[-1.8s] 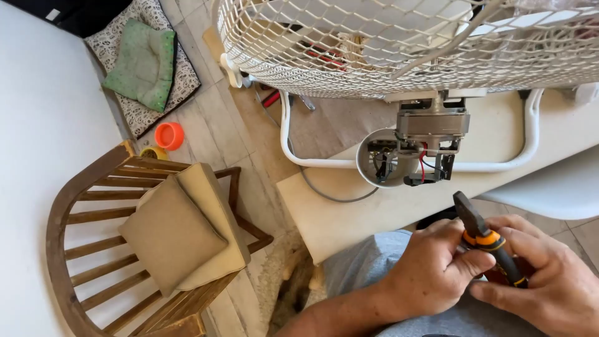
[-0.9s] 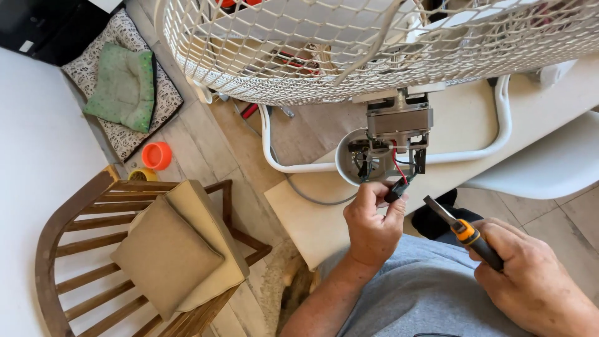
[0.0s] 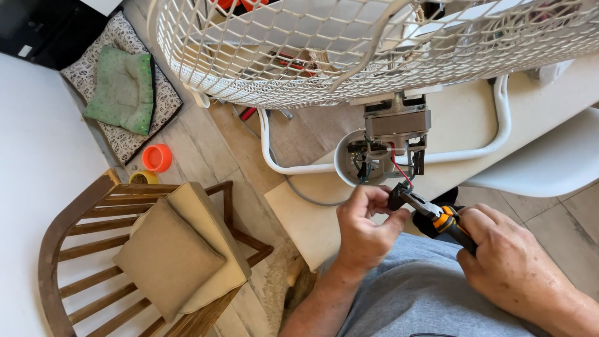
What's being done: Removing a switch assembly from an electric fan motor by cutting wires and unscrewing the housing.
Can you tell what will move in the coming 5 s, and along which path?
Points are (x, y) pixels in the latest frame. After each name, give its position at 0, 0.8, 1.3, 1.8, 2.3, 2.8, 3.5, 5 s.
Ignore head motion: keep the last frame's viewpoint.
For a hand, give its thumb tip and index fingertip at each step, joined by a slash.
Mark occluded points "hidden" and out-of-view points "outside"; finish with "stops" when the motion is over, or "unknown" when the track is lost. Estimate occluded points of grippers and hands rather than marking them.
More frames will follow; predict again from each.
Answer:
orange and black pliers: (444, 219) (443, 225) (437, 228) (439, 232) (448, 230) (464, 214) (511, 187) (480, 141)
small black switch block: (397, 197) (398, 201) (400, 198) (396, 203) (390, 209) (381, 211) (393, 183) hidden
left hand: (409, 212)/(389, 198) (405, 216)/(403, 219) (406, 207)/(413, 213) (405, 212)/(406, 216) (400, 223)/(392, 221) (389, 226)/(390, 207) (433, 209)/(427, 185) (408, 179)/(422, 193)
right hand: (471, 254)/(471, 241) (464, 256)/(464, 247) (448, 262)/(433, 239) (453, 269)/(440, 251) (478, 263)/(456, 247) (481, 253)/(477, 238) (543, 221)/(502, 180) (527, 133)/(457, 124)

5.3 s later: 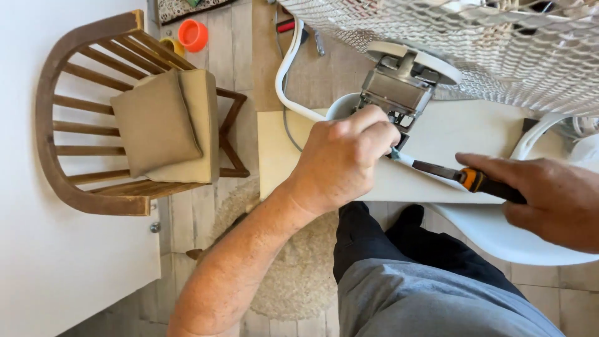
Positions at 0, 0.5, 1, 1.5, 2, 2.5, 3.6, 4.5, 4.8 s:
orange and black pliers: (471, 179) (396, 215) (366, 208) (362, 203) (375, 205) (383, 205) (429, 179) (410, 164) (414, 164)
left hand: (361, 139)/(377, 148) (399, 138)/(394, 141) (404, 147)/(400, 156) (405, 157)/(402, 160) (405, 158)/(405, 158) (409, 159)/(410, 159) (409, 154)/(412, 158) (418, 151)/(416, 161) (418, 153)/(417, 162)
right hand: (509, 202)/(460, 154) (391, 242)/(369, 223) (355, 241)/(347, 219) (349, 234)/(346, 224) (362, 234)/(358, 230) (374, 238)/(370, 232) (406, 181)/(408, 175) (386, 187)/(392, 154) (391, 189)/(392, 160)

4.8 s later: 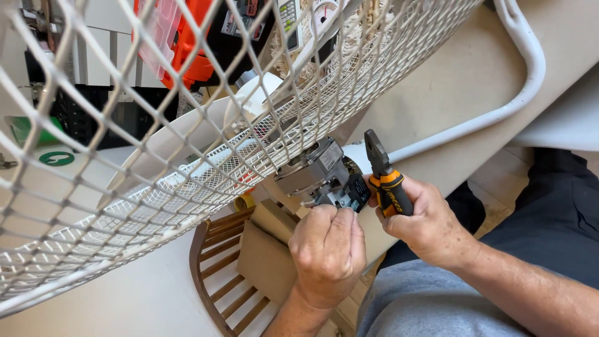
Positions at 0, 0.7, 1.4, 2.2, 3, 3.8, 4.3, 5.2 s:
orange and black pliers: (387, 181) (459, 222) (423, 230) (407, 227) (407, 237) (397, 241) (394, 237) (401, 240)
small black switch block: hidden (343, 208) (357, 223) (355, 229) (359, 232) (353, 225) (351, 225) (356, 229)
left hand: (343, 208)/(351, 214) (363, 219)/(357, 213) (354, 240)/(343, 238) (352, 243)/(342, 238) (359, 236)/(352, 230) (350, 236)/(338, 228) (351, 232)/(341, 227) (356, 237)/(344, 232)
right hand: (389, 222)/(366, 197) (475, 247)/(449, 208) (455, 260)/(430, 209) (441, 242)/(421, 221) (430, 272)/(426, 251) (431, 279)/(407, 251) (421, 271)/(411, 253) (429, 274)/(419, 259)

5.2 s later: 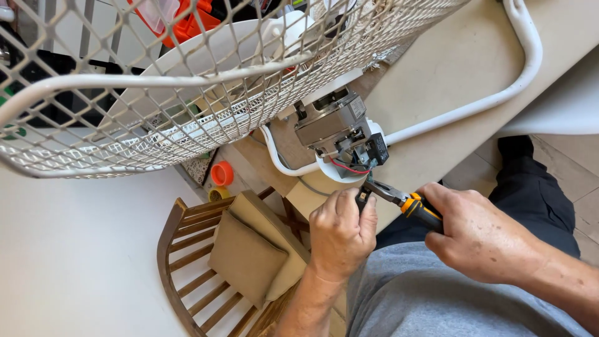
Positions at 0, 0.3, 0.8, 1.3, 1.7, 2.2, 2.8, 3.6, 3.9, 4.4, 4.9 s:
orange and black pliers: (412, 205) (404, 208) (406, 207) (413, 206) (407, 225) (430, 206) (410, 209) (434, 225) (437, 196) (438, 181) (436, 176)
small black switch block: (362, 198) (356, 202) (372, 211) (368, 196) (370, 191) (371, 189) stops
left hand: (371, 198)/(358, 194) (365, 196)/(357, 206) (380, 206)/(369, 220) (371, 196)/(367, 183) (366, 198)/(363, 190) (355, 208)/(341, 201) (338, 189)/(352, 177) (340, 180)/(341, 176) (342, 178)/(341, 179) (359, 171)/(355, 174) (360, 170)/(353, 176)
right hand: (440, 236)/(429, 223) (427, 239)/(416, 225) (427, 240)/(426, 229) (443, 239)/(430, 225) (443, 255)/(417, 228) (468, 231)/(436, 182) (445, 230)/(415, 191) (476, 246)/(415, 209) (464, 226)/(421, 187) (449, 206)/(461, 171) (441, 202)/(469, 198)

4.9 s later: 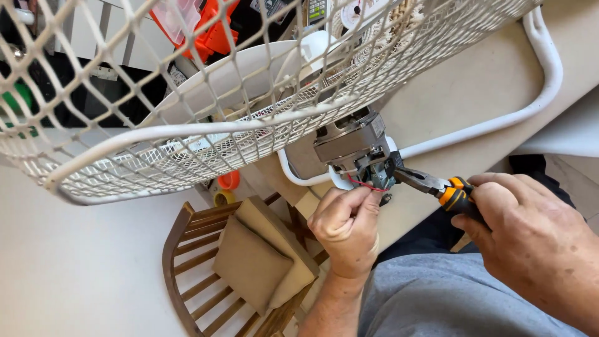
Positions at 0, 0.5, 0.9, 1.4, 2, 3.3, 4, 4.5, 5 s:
orange and black pliers: (452, 194) (432, 196) (446, 192) (428, 213) (427, 210) (429, 209) (475, 204) (481, 204) (480, 205)
left hand: (377, 187)/(370, 192) (377, 186)/(372, 189) (376, 192)/(360, 192) (394, 182)/(387, 179) (391, 181)/(389, 171) (392, 180)/(386, 168) (376, 171)/(380, 169) (362, 169)/(382, 170) (356, 167)/(379, 167)
right hand: (457, 221)/(487, 218) (441, 222)/(462, 211) (448, 212)/(473, 206) (424, 236)/(434, 213) (424, 232)/(428, 217) (427, 231)/(431, 221) (473, 228)/(478, 228) (479, 227)/(480, 221) (479, 227)/(479, 220)

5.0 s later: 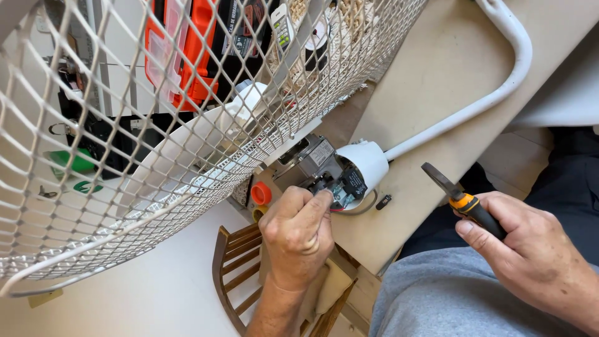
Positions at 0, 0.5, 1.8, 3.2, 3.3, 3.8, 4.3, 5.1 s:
orange and black pliers: (463, 202) (459, 204) (391, 206) (383, 196) (374, 181) (372, 165) (370, 149) (370, 149)
white plastic motor housing cover: (363, 168) (363, 168) (363, 168) (362, 172) (364, 168) (374, 157) (403, 190) (386, 229)
left hand: (311, 196)/(329, 193) (305, 199)/(327, 199) (335, 190)/(335, 196) (327, 198)/(334, 187) (329, 197)/(334, 184) (325, 197)/(331, 167) (338, 228)/(345, 189) (312, 268)/(324, 226)
right hand: (463, 227)/(466, 218) (461, 228)/(465, 223) (420, 244)/(407, 235) (436, 198)/(444, 199) (427, 177)/(452, 186) (456, 117)/(441, 99) (406, 165)/(441, 174) (388, 233)/(383, 231)

